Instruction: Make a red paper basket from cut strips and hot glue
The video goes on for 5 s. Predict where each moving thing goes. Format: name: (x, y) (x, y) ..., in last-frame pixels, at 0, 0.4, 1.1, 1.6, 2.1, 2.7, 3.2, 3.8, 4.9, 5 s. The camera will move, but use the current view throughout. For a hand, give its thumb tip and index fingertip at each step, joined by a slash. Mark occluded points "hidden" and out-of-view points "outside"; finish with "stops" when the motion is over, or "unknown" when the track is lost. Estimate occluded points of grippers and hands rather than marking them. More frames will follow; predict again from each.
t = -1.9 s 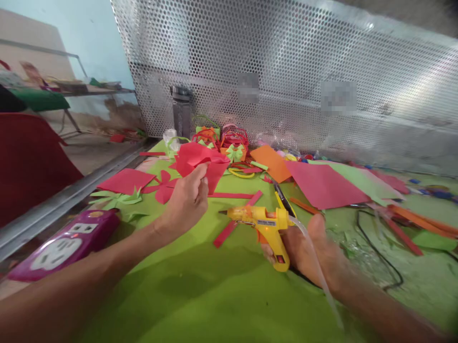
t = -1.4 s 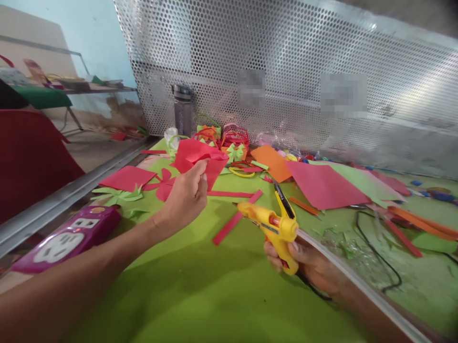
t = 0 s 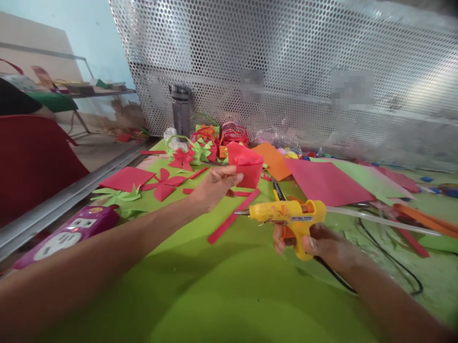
folded red paper basket: (245, 164) (243, 184) stops
yellow hot glue gun: (292, 217) (282, 221) (249, 236) (242, 239) (242, 239) (241, 239) (241, 238) (267, 228) (323, 229) (323, 227)
left hand: (249, 178)/(250, 176) (241, 194)/(245, 191) (241, 197)/(244, 196) (242, 198)/(244, 198) (243, 199)/(245, 198) (243, 199)/(245, 197) (243, 199)/(245, 198) (243, 198)/(241, 198) stops
right hand: (305, 240)/(280, 237) (292, 244)/(274, 240) (254, 263)/(256, 257) (251, 265)/(264, 278) (251, 269)/(258, 272) (248, 265)/(251, 264) (245, 263)/(250, 265) (267, 255)/(269, 252) (328, 245)/(321, 226) (331, 240)/(325, 227)

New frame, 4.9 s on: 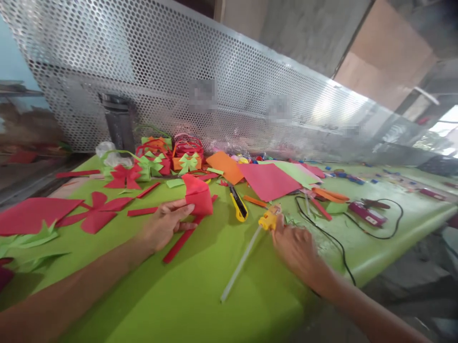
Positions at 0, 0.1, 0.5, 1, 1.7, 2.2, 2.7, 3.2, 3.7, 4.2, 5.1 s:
folded red paper basket: (198, 195) (197, 196) (185, 190) (178, 192) (179, 189) (178, 187) (167, 182) (171, 176) (197, 186) (198, 189) (199, 191)
long red paper strip: (188, 233) (188, 233) (188, 233) (188, 233) (186, 214) (173, 201) (171, 192) (184, 196) (281, 149) (279, 176) (280, 200)
left hand: (196, 207)/(196, 206) (196, 207)/(197, 206) (190, 198)/(191, 198) (187, 197)/(188, 196) (186, 193)/(187, 192) (184, 186)/(188, 192) (179, 183)/(178, 189) (179, 182)/(178, 191) (199, 206)/(201, 215) (202, 212)/(206, 216) (203, 213)/(208, 218)
right hand: (276, 232)/(270, 218) (277, 228)/(273, 218) (225, 229)/(220, 223) (211, 195)/(211, 190) (215, 189)/(214, 187) (203, 170)/(199, 173) (188, 182)/(194, 182) (181, 224)/(187, 229) (233, 175)/(235, 175) (230, 184)/(230, 184) (226, 192)/(227, 192)

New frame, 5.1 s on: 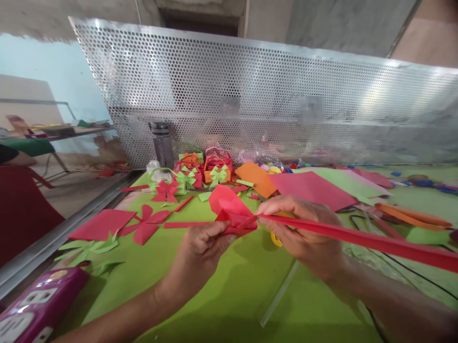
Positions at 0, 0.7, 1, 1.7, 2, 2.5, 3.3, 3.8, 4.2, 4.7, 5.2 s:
folded red paper basket: (231, 211) (231, 212) (231, 213) (231, 216) (231, 218) (231, 221) (230, 232) (238, 246) stops
long red paper strip: (340, 233) (339, 241) (339, 248) (339, 259) (338, 259) (339, 252) (280, 158) (271, 156) (260, 167) (268, 166) (270, 167)
left hand: (236, 237)/(242, 241) (238, 237)/(243, 242) (240, 240)/(245, 239) (241, 239)/(245, 243) (240, 238)/(242, 248) (238, 236)/(236, 255) (241, 233)/(240, 245) (244, 234)/(246, 240) (247, 235)/(248, 243) (249, 238)/(249, 240) (246, 234)/(248, 241)
right hand: (263, 216)/(264, 218) (259, 219)/(260, 224) (257, 221)/(257, 225) (260, 227)/(256, 231) (259, 228)/(255, 232) (254, 225)/(253, 232) (244, 231)/(246, 232) (245, 228)/(248, 233) (245, 219)/(251, 227) (250, 220)/(261, 232) (250, 221)/(260, 232)

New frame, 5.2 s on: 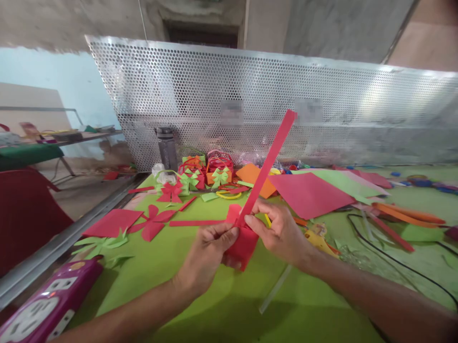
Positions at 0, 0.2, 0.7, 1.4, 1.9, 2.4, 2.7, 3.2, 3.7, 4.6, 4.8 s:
folded red paper basket: (241, 239) (240, 238) (235, 237) (235, 240) (237, 240) (230, 233) (231, 226) (231, 229) (234, 231) (219, 201) (223, 200)
long red paper strip: (267, 168) (261, 165) (333, 197) (252, 275) (247, 284) (233, 281) (226, 282) (227, 282) (236, 274) (229, 241) (233, 233)
left hand: (246, 228)/(248, 236) (248, 232)/(243, 248) (244, 224)/(239, 246) (242, 221)/(247, 227) (239, 222)/(242, 223) (236, 218)/(235, 221) (237, 218)/(232, 221) (236, 217)/(233, 221) (229, 208)/(229, 214) (207, 184)/(206, 184) (209, 182)/(206, 181)
right hand: (249, 216)/(258, 226) (247, 218)/(257, 227) (245, 222)/(241, 223) (245, 233)/(236, 231) (244, 237)/(234, 232) (242, 238)/(232, 237) (242, 239)/(232, 240) (240, 240)/(233, 239) (242, 232)/(232, 229) (235, 230)/(255, 250) (229, 240)/(240, 256)

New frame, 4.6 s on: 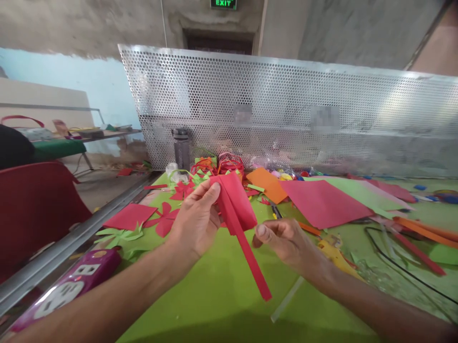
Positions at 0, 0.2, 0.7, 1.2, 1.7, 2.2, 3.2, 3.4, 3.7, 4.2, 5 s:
long red paper strip: (244, 243) (248, 235) (249, 236) (251, 234) (250, 234) (252, 229) (250, 230) (250, 230) (250, 230) (244, 225) (247, 221)
left hand: (224, 184)/(223, 184) (227, 183)/(223, 182) (228, 183)/(224, 183) (226, 180)/(222, 179) (226, 182)/(226, 181) (235, 193)/(232, 197) (234, 194)/(231, 198) (233, 194)/(231, 198) (235, 196)/(233, 199) (242, 202)/(235, 197) (246, 205)/(240, 195)
right hand: (251, 232)/(269, 255) (244, 242)/(253, 259) (243, 236)/(244, 256) (243, 233)/(239, 243) (244, 231)/(238, 239) (248, 228)/(246, 244) (247, 228)/(247, 247) (248, 228)/(247, 247) (247, 228)/(246, 246) (247, 230)/(249, 240) (248, 229)/(251, 227)

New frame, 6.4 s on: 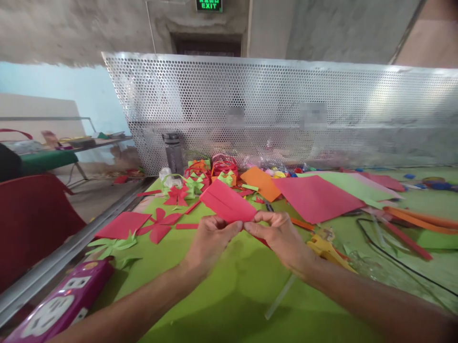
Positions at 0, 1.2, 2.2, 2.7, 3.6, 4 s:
folded red paper basket: (228, 203) (210, 190) (191, 181) (182, 179) (167, 169) (178, 172)
long red paper strip: (241, 220) (232, 198) (210, 182) (202, 177) (189, 164) (200, 168)
scissors with yellow and red handles: hidden (254, 194) (254, 194) (249, 196) (220, 207) hidden
left hand: (244, 222)/(232, 240) (228, 195)/(221, 205) (210, 179)/(206, 189) (202, 174)/(199, 186) (187, 160)/(187, 172) (199, 165)/(198, 175)
right hand: (243, 227)/(253, 233) (275, 207)/(276, 210) (235, 199)/(235, 192) unknown

